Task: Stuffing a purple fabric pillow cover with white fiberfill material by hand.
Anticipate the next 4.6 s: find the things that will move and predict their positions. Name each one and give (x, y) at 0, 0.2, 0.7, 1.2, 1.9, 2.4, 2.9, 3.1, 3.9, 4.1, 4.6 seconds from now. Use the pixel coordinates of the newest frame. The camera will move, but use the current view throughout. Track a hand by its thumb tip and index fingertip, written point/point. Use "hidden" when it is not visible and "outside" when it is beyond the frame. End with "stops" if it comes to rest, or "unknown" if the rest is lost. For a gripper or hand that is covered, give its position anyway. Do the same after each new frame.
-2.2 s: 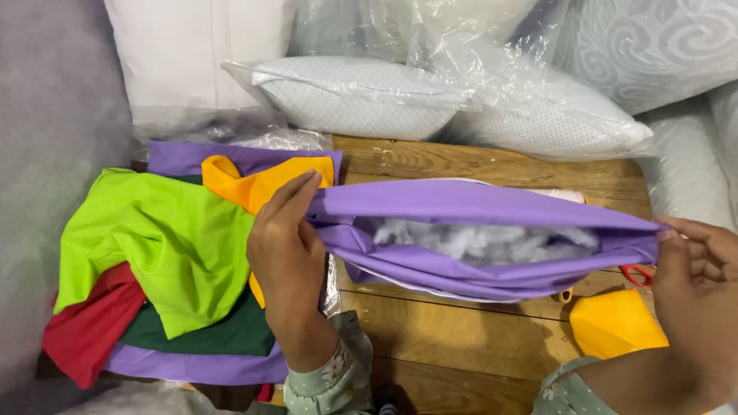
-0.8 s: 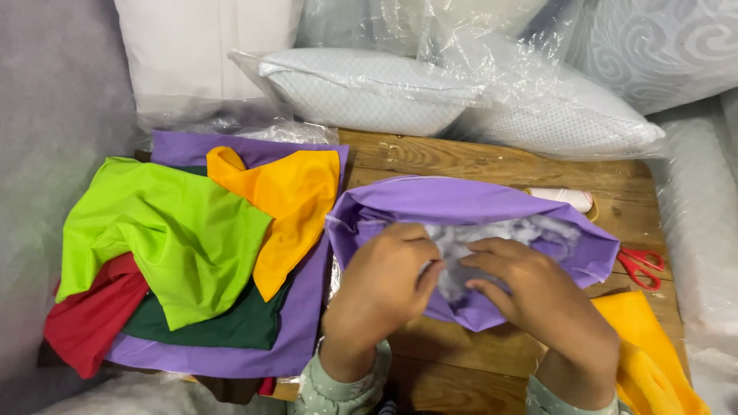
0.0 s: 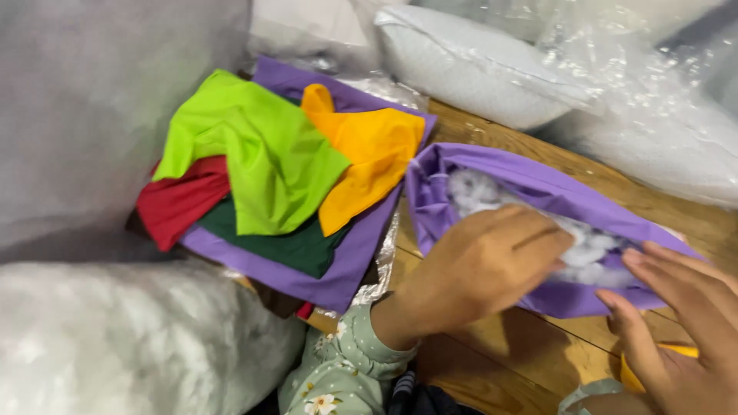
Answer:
large handful of white fiberfill: hidden hidden hidden outside outside (148, 400) (479, 219) (500, 208) (445, 166) (482, 179) (441, 164)
left hand: (559, 262)/(566, 238) (439, 284)/(450, 280) outside outside outside outside/(75, 380) (507, 213)/(481, 205) (537, 197)/(496, 189) (474, 161)/(451, 146) (512, 186)/(493, 165) (481, 160)/(459, 139)
right hand: (606, 293)/(628, 259) (610, 297)/(614, 267) (415, 308)/(407, 292) (297, 397)/(266, 391) outside outside/(194, 313) (487, 266)/(529, 199) (522, 257)/(557, 199) (527, 253)/(565, 179) (503, 259)/(557, 190) (581, 216)/(596, 210)

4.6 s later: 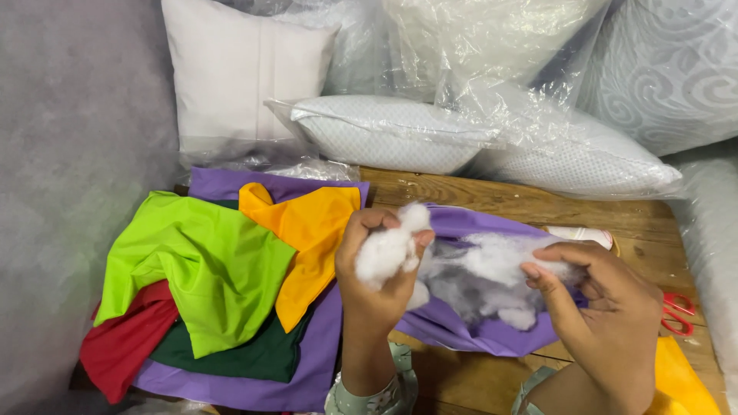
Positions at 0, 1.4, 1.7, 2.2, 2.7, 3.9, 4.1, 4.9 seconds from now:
large handful of white fiberfill: (392, 251) (426, 261) (448, 272) (397, 253) (437, 286) (389, 274) (417, 264) (461, 274)
left hand: (424, 246)/(400, 229) (446, 260)/(434, 231) (477, 286)/(465, 244) (423, 253)/(409, 233) (464, 283)/(440, 265) (373, 289)/(384, 274) (411, 274)/(411, 243) (438, 286)/(435, 276)
right hand: (530, 265)/(540, 257) (486, 282)/(480, 251) (492, 289)/(494, 268) (522, 267)/(520, 245) (481, 295)/(474, 290) (595, 240)/(617, 241) (529, 267)/(574, 253) (473, 290)/(471, 282)

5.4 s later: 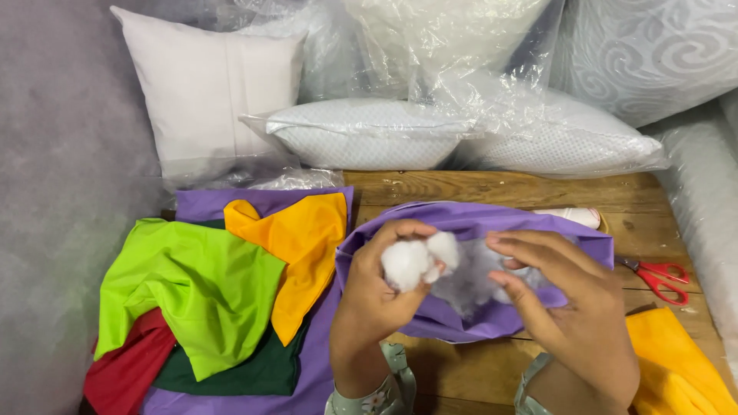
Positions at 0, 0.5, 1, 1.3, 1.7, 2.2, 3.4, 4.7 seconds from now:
purple fabric pillow cover: (475, 271) (475, 271) (475, 271) (475, 271) (475, 271) (473, 256) stops
large handful of white fiberfill: (417, 261) (428, 265) (427, 254) (464, 253) (417, 254) (459, 248) (478, 253) (475, 257)
left hand: (437, 268)/(430, 236) (421, 278)/(430, 258) (397, 269)/(427, 215) (477, 303)/(467, 202) (413, 250)/(426, 240) (407, 264)/(424, 226) (396, 252)/(411, 243) (422, 265)/(448, 240)
right hand: (491, 273)/(488, 243) (484, 270)/(476, 266) (539, 256)/(564, 240) (487, 258)/(489, 255) (537, 258)/(520, 249) (528, 275)/(531, 212) (557, 252)/(547, 240) (566, 244)/(558, 236)

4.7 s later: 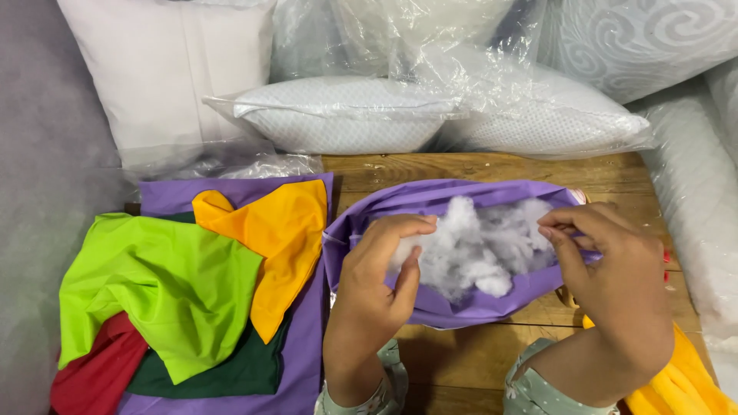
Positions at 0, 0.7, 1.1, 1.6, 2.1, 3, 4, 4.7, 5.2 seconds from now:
purple fabric pillow cover: (459, 251) (459, 251) (459, 251) (454, 247) (454, 252) (464, 242) (462, 252) (456, 258) (445, 241)
large handful of white fiberfill: (461, 248) (441, 256) (459, 244) hidden hidden hidden hidden hidden hidden
left hand: (405, 258)/(433, 232) (450, 253)/(465, 243) (385, 250)/(411, 233) (406, 258)/(416, 249) (442, 278)/(443, 235) (367, 247)/(387, 217) (414, 279)/(404, 242) (355, 254)/(327, 275) (267, 227)/(270, 235)
right hand: (554, 228)/(546, 220) (449, 265)/(457, 230) (525, 235)/(524, 237) (482, 243)/(471, 215) (453, 279)/(445, 244) (407, 295)/(405, 282) (506, 289)/(491, 231) (565, 233)/(563, 258) (629, 203)/(630, 192)

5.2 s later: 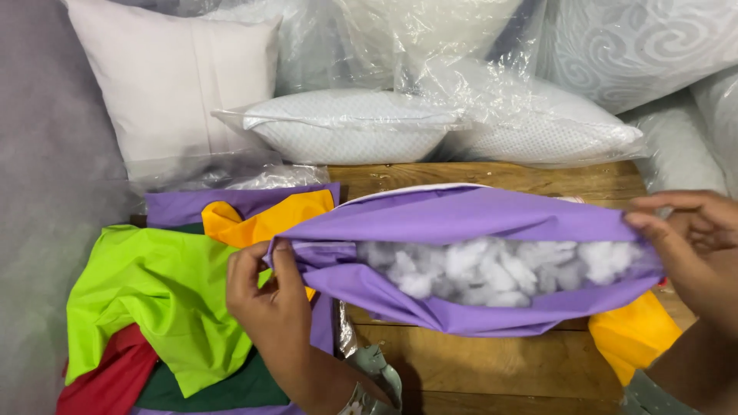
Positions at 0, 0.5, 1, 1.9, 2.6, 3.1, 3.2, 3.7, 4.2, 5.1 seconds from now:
purple fabric pillow cover: (467, 259) (479, 262) (482, 259) (496, 254) (484, 265) stops
left hand: (283, 245)/(286, 254) (357, 251)/(338, 218) (352, 273)/(357, 221) (373, 291)/(354, 222) (399, 282)/(365, 224) outside outside outside outside outside
right hand: (634, 217)/(635, 207) (611, 214)/(614, 187) (633, 225)/(635, 263) (516, 259)/(516, 206) (458, 274)/(433, 251) (349, 378)/(335, 347) outside outside outside outside

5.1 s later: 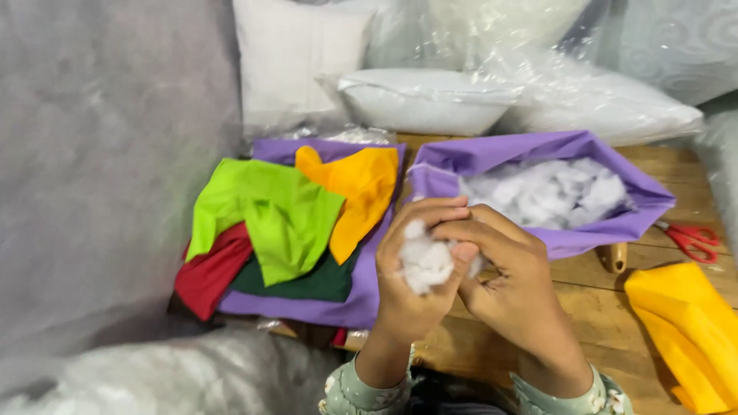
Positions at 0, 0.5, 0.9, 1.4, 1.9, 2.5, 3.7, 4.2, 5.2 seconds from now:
small handful of white fiberfill: (429, 259) (439, 179) (454, 172) (480, 176) (504, 180) (476, 161) (522, 181) (534, 188) hidden
left hand: (469, 240)/(464, 214) (463, 151)/(462, 150) (449, 184)/(449, 151) (471, 190)/(481, 159) (483, 185)/(509, 165) (463, 191)/(470, 144) (465, 220)/(500, 170) (499, 184)/(510, 180) (448, 186)/(431, 170)
right hand: (446, 244)/(434, 238) (561, 185)/(544, 166) (518, 189)/(508, 189) (532, 175)/(524, 155) (539, 183)/(522, 176) (525, 192)/(509, 179) (575, 173)/(568, 168) (575, 193)/(567, 187) (620, 165)/(632, 152)

